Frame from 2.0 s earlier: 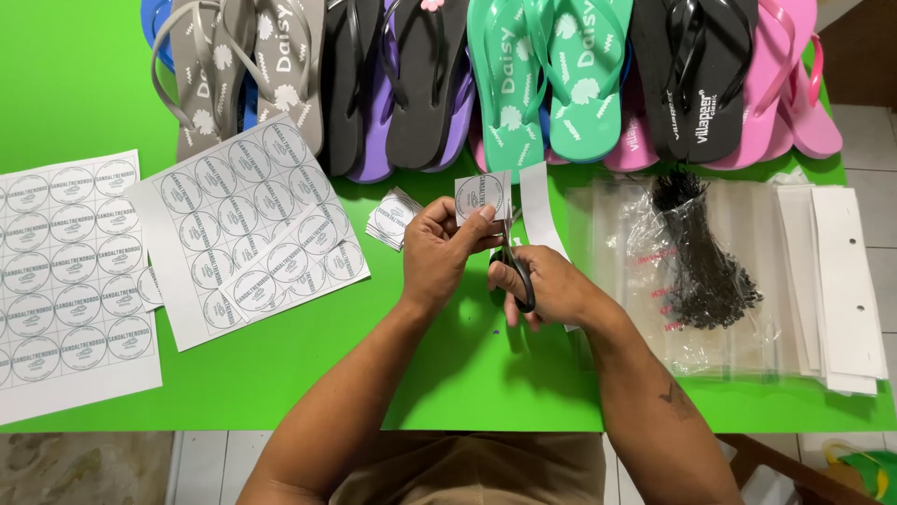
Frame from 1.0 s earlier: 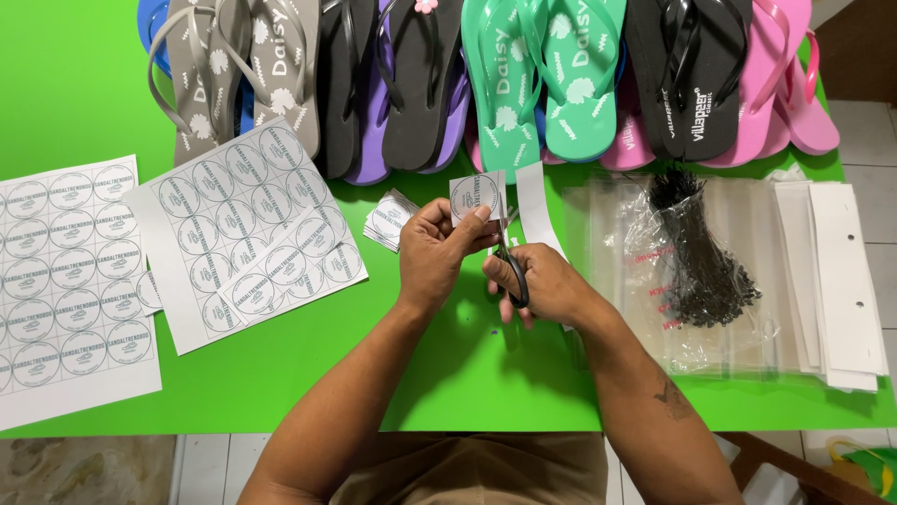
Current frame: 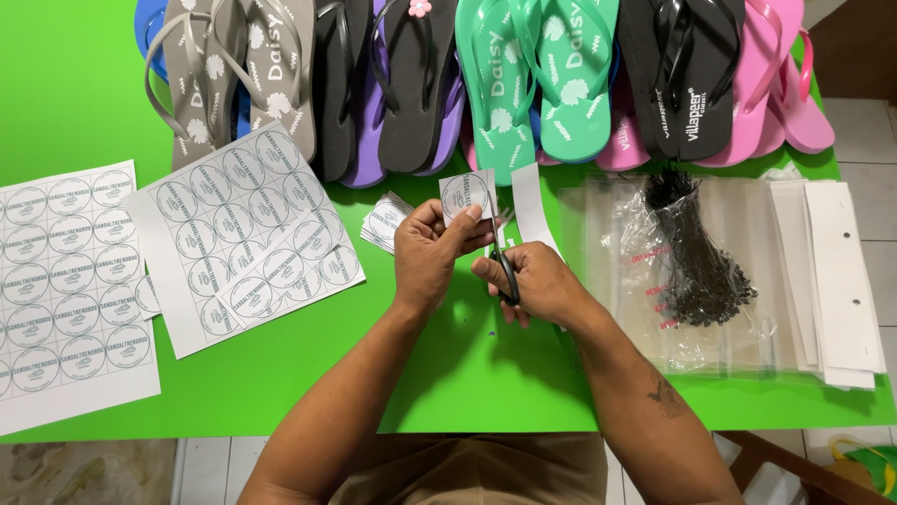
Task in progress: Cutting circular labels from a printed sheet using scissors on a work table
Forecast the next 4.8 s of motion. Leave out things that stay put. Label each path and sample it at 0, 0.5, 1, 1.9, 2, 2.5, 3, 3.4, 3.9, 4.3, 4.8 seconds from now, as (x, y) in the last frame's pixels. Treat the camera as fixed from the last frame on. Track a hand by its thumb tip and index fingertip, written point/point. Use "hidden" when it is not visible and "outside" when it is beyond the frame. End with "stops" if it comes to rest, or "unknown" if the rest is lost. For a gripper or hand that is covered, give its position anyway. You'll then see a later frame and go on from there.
black-handled scissors: (502, 257) (498, 259) (498, 260) (496, 258) (496, 258) (501, 256) (500, 256) (502, 254) (502, 253) (502, 251) (544, 226)
single square paper label: (467, 196) (461, 199) (464, 206) (462, 205) (462, 205) (470, 212) (468, 212) (471, 215) (472, 215) (473, 214) (480, 213)
left hand: (476, 207)/(468, 219) (474, 198)/(469, 205) (476, 202)/(472, 212) (476, 203)/(471, 211) (476, 203)/(471, 211) (482, 211)/(476, 215) (482, 207)/(478, 211) (482, 213)/(476, 217) (485, 214)/(479, 219) (487, 215)/(480, 219) (491, 214)/(487, 215)
right hand: (470, 259)/(494, 295) (465, 265)/(492, 297) (465, 267)/(490, 297) (464, 268)/(490, 298) (464, 268)/(490, 297) (468, 262)/(492, 292) (465, 261)/(491, 293) (468, 257)/(492, 290) (468, 255)/(490, 288) (470, 254)/(492, 290) (500, 231)/(526, 205)

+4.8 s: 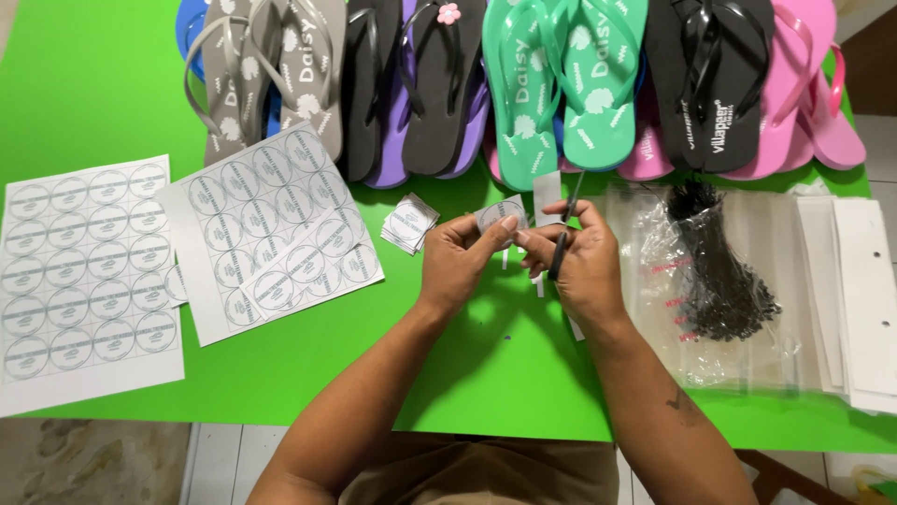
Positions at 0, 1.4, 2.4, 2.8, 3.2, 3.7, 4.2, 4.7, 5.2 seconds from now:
black-handled scissors: (565, 233) (561, 232) (550, 230) (520, 259) (565, 232) (605, 224) (517, 259) stops
single square paper label: (500, 217) (405, 223) stops
strip of printed labels: (303, 262) (303, 262) (308, 249) (408, 282) (469, 236) (509, 195) (439, 171) (477, 196) (485, 199)
left hand: (512, 219)/(508, 220) (368, 192)/(350, 195) (336, 250)/(312, 233) (438, 288)/(434, 229) (418, 217)/(432, 199) (518, 203)/(509, 221) (460, 179)/(459, 186) (504, 202)/(499, 199) (510, 207)/(506, 209)
right hand: (520, 236)/(547, 212) (522, 227)/(554, 209) (508, 231)/(541, 211) (478, 280)/(494, 234) (521, 233)/(556, 212) (566, 206)/(602, 192) (492, 264)/(506, 301) stops

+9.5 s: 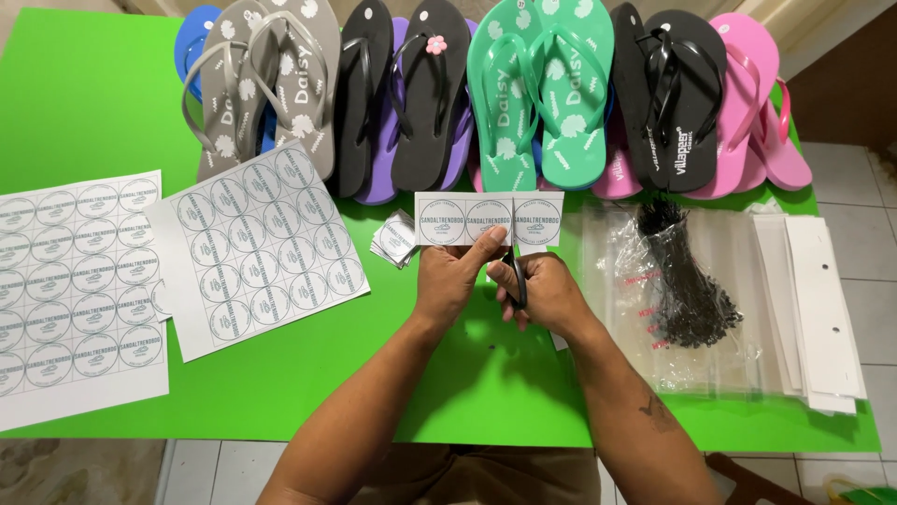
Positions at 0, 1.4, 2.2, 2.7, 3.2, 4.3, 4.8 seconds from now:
black-handled scissors: (514, 262) (513, 266) (583, 237) (571, 234) (570, 237) (543, 249) (509, 273)
strip of printed labels: (488, 219) (483, 223) (449, 208) (304, 260) stops
single square paper label: hidden hidden (522, 232) (511, 227) (507, 221) (488, 209) (470, 200)
left hand: (504, 229)/(499, 224) (508, 235)/(497, 226) (480, 214)/(466, 211) (288, 212)/(344, 196) (500, 233)/(491, 237) (493, 219)/(487, 228) (475, 210)/(471, 221)
right hand: (485, 260)/(499, 300) (483, 265)/(499, 300) (540, 227)/(571, 205) (527, 231)/(556, 211) (530, 230)/(559, 212) (505, 245)/(517, 232) (488, 271)/(497, 306)

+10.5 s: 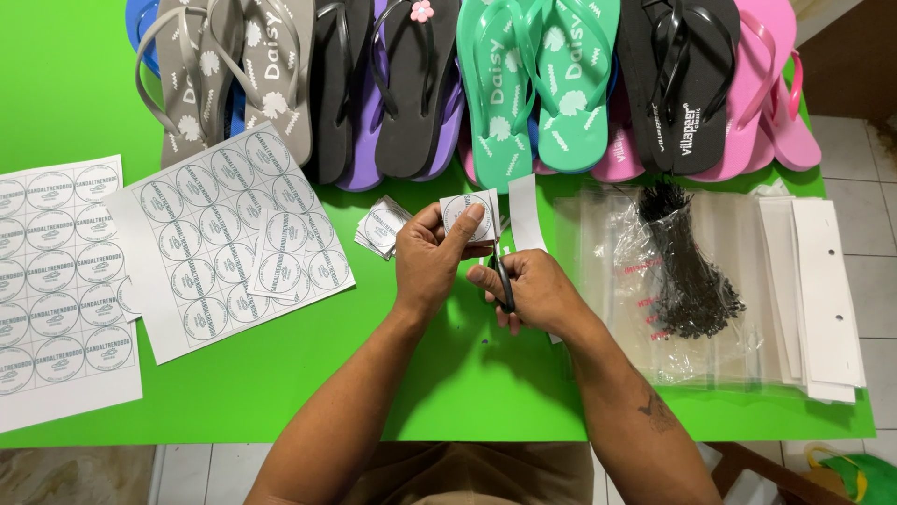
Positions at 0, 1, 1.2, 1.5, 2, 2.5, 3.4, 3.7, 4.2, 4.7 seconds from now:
black-handled scissors: (500, 264) (502, 259) (503, 259) (501, 259) (501, 259) (525, 233) (539, 229) stops
single square paper label: (469, 216) (473, 225) (472, 225) (472, 224) (472, 224) (469, 222) (394, 212) (396, 221) stops
left hand: (480, 208)/(476, 213) (483, 214)/(476, 219) (480, 215)/(474, 218) (478, 216)/(473, 219) (480, 216)/(475, 219) (481, 210)/(473, 218) (390, 201)/(384, 205) (385, 211)/(379, 215) (408, 240)/(371, 201) (410, 238)/(377, 200)
right hand: (466, 267)/(488, 300) (469, 261)/(490, 296) (469, 261)/(489, 298) (468, 260)/(489, 297) (466, 261)/(490, 297) (527, 211)/(485, 254) (536, 207)/(492, 241) stops

